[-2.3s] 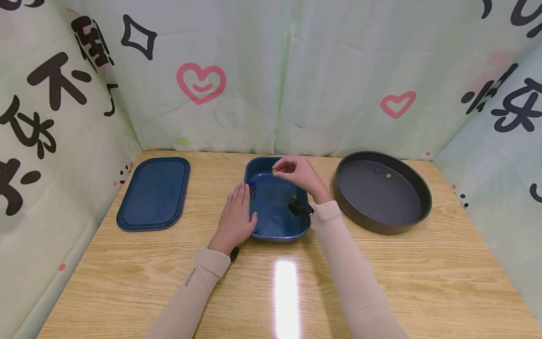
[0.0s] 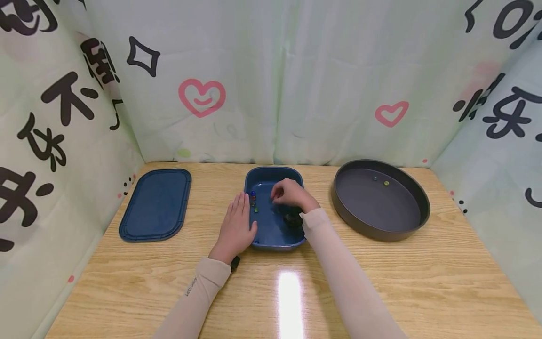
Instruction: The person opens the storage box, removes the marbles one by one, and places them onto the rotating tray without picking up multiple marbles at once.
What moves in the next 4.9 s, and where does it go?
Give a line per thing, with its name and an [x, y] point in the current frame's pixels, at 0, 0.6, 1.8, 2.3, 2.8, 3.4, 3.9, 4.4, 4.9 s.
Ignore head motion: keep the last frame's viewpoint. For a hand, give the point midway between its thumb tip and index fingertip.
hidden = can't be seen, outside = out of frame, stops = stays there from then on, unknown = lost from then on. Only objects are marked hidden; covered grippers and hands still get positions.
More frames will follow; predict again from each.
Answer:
right hand: [280, 200] [295, 182] [377, 159] [389, 167] [394, 172] [390, 179] [388, 182] [389, 180] [396, 173]

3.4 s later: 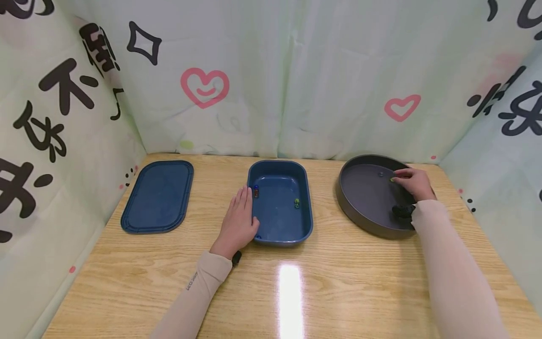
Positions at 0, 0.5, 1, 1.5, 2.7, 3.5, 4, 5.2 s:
yellow glass marble: [392, 180] [391, 180] [391, 177] [399, 170] [370, 153] [307, 168] [282, 187] [269, 193]
right hand: [397, 175] [395, 179] [396, 177] [403, 170] [374, 154] [314, 168] [289, 189] [274, 193]

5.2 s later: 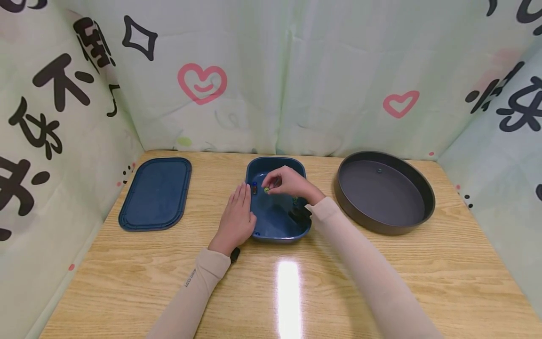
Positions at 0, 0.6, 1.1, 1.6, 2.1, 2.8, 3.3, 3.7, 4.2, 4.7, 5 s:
yellow glass marble: [267, 189] [270, 194] [273, 196] [253, 199] stops
right hand: [273, 190] [276, 194] [279, 195] [304, 178] [364, 168] [383, 160] [388, 163] [386, 169] [383, 171] [384, 173] [387, 170]

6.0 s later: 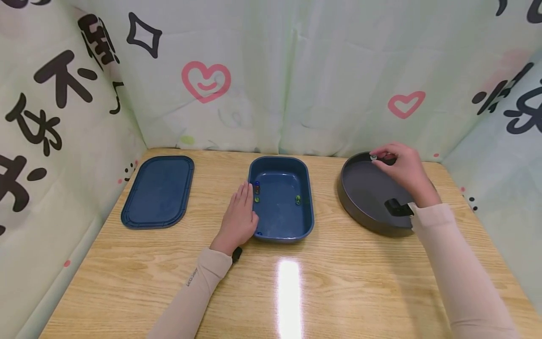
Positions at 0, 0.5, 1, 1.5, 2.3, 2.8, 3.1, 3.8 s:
clear glass marble: [373, 157] [348, 152] [310, 150] [282, 158] [275, 175] [277, 187] [278, 190] [272, 194]
right hand: [377, 159] [353, 154] [316, 150] [289, 158] [282, 176] [284, 187] stops

